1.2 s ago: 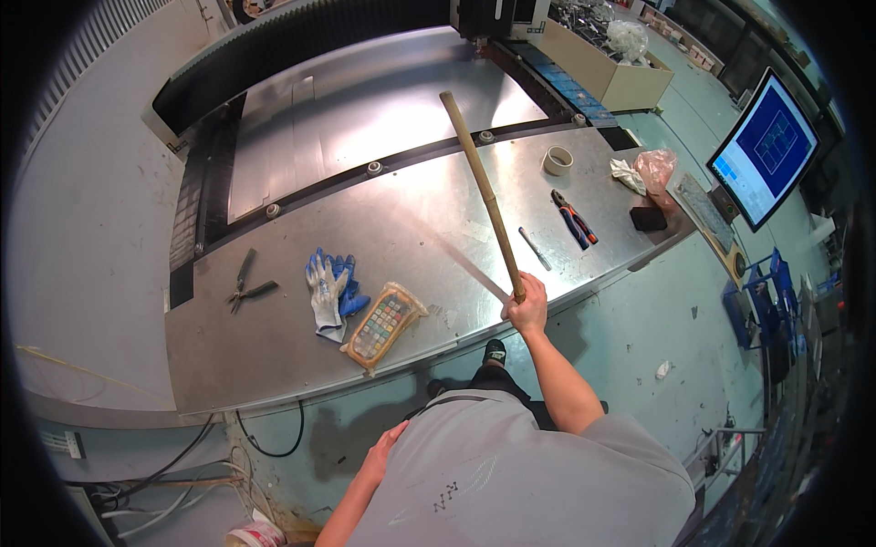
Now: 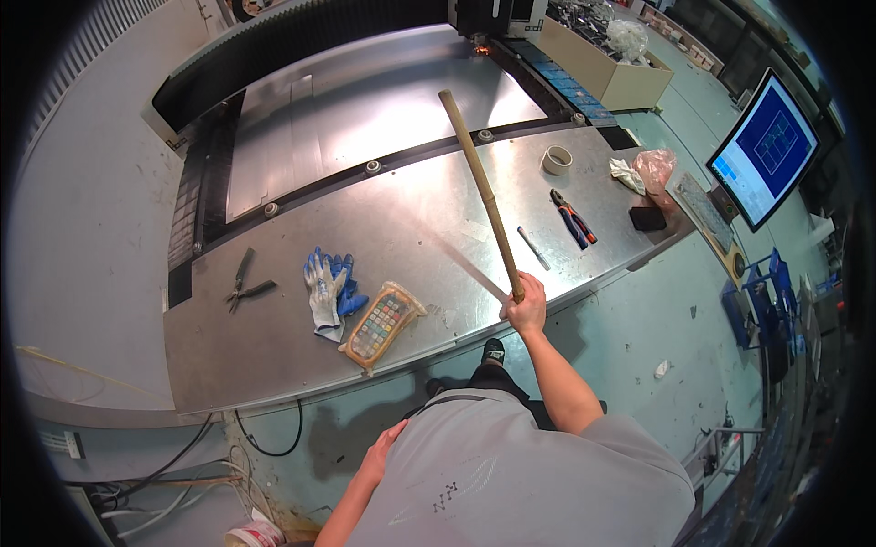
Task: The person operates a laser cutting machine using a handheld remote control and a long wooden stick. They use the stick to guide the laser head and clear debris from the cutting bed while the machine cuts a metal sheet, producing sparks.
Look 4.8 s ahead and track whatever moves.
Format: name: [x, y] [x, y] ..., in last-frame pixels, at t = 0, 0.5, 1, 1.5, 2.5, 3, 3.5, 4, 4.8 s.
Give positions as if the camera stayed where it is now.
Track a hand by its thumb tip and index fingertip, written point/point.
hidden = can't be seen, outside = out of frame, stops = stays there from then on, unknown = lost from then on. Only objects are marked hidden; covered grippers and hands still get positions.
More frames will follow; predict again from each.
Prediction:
long bamboo stick: hidden [487, 193] [488, 194] [487, 193] [487, 194] [494, 195] [488, 201] [442, 142] [333, 142]

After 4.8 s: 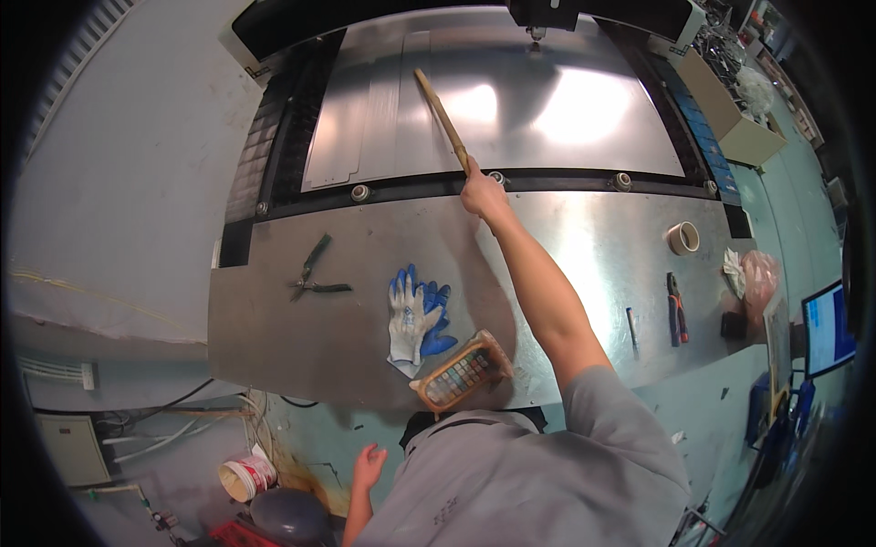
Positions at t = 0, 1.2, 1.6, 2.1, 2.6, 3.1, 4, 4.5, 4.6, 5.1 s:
long bamboo stick: [450, 131] [438, 103] [429, 108] [426, 106] [428, 109] [442, 100] [464, 98] [466, 96] stops
left hand: [388, 454]/[374, 444] [372, 458]/[368, 454] [357, 456]/[353, 452] [348, 449]/[343, 444] [359, 450]/[354, 446] [365, 453]/[362, 449] [424, 451]/[425, 451] [437, 462]/[435, 464] [437, 462]/[436, 464] [431, 453]/[431, 456]
right hand: [471, 186]/[473, 158] [442, 147]/[452, 121] [423, 166]/[435, 128] [414, 175]/[430, 134] [417, 168]/[433, 130] [448, 143]/[454, 117] [481, 136]/[479, 112] [486, 139]/[483, 114] [487, 139]/[483, 115] [500, 137]/[493, 114]

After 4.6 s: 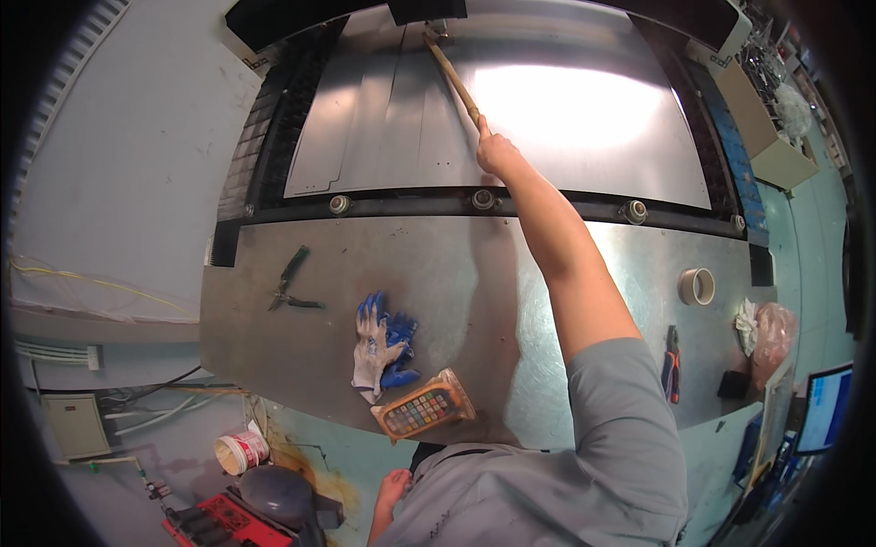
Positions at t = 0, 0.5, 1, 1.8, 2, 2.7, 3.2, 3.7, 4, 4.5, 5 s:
long bamboo stick: [464, 94] [471, 94] [489, 92] [499, 118] [502, 131] [500, 174] [503, 222] [488, 267] [482, 284] [471, 304] [462, 300]
left hand: [407, 470]/[407, 471] [403, 461]/[404, 462] [430, 465]/[431, 467] [433, 468]/[434, 471] [434, 463]/[435, 466] [435, 457]/[436, 461] [432, 451]/[433, 454] [419, 442]/[419, 443] [401, 431]/[402, 430] [398, 420]/[401, 421] [387, 419]/[392, 421]
right hand: [485, 145]/[484, 116] [499, 144]/[495, 115] [524, 135]/[514, 108] [551, 167]/[532, 134] [558, 185]/[539, 149] [570, 249]/[554, 206] [569, 300]/[556, 258] [553, 357]/[543, 316] [533, 383]/[533, 341] [505, 407]/[514, 368] [496, 406]/[506, 372]

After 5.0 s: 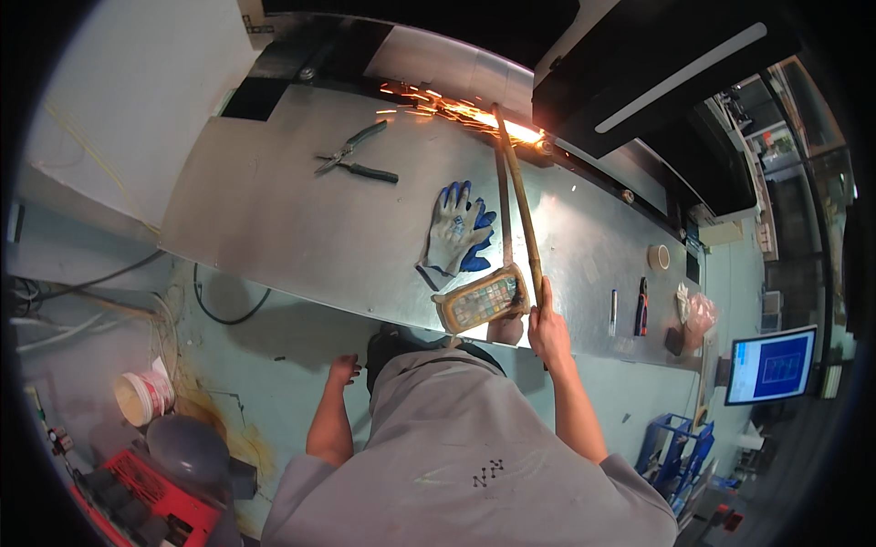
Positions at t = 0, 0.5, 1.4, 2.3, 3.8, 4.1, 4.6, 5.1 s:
long bamboo stick: [524, 213] [521, 231] [513, 298] [477, 441] [529, 462] [531, 493] [600, 395] [612, 262]
left hand: [356, 353]/[356, 359] [353, 339]/[352, 344] [361, 329]/[353, 327] [417, 424]/[407, 409] [391, 372]/[385, 366] [378, 347]/[371, 344] [365, 341]/[359, 344] [365, 357]/[364, 357]
right hand: [534, 312]/[550, 278] [526, 324]/[545, 300] [480, 410]/[479, 406] [418, 467]/[417, 466] [445, 466]/[440, 468] [463, 442]/[454, 446] [538, 398]/[533, 399] [579, 349]/[576, 348]

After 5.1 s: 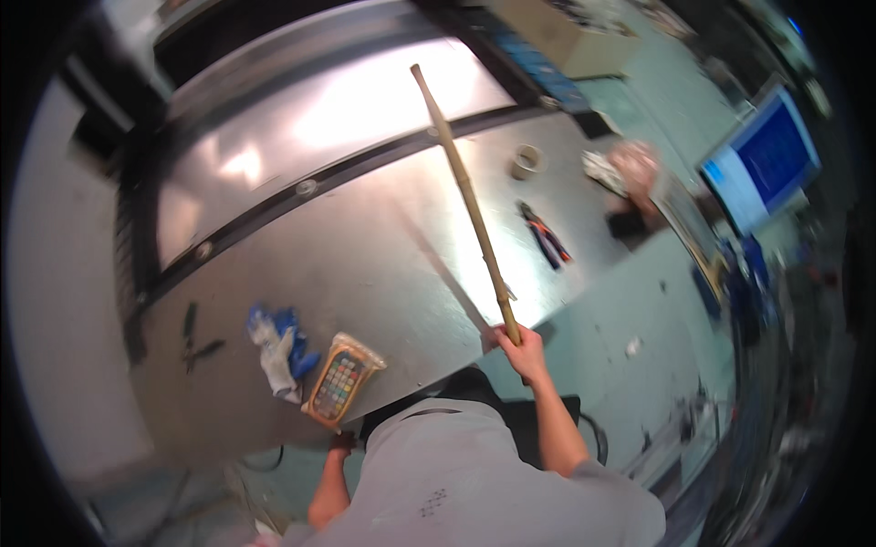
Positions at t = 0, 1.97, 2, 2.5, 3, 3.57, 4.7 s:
long bamboo stick: [475, 215] [396, 243] [398, 244] [415, 216] [417, 214] [416, 238] [243, 326]
orange remote control in plastic wrap: [341, 382] [318, 372] [314, 371] [305, 348] [278, 368] [290, 380] [308, 505]
left hand: [356, 439]/[357, 438] [313, 361]/[312, 345] [303, 355]/[310, 343] [292, 336]/[299, 325] [265, 358]/[275, 351] [276, 372]/[283, 364] [290, 510]/[293, 495]
right hand: [501, 333]/[502, 330] [422, 330]/[429, 321] [423, 330]/[431, 321] [449, 321]/[457, 314] [452, 319]/[461, 313] [444, 322]/[447, 309] [290, 415]/[294, 418]

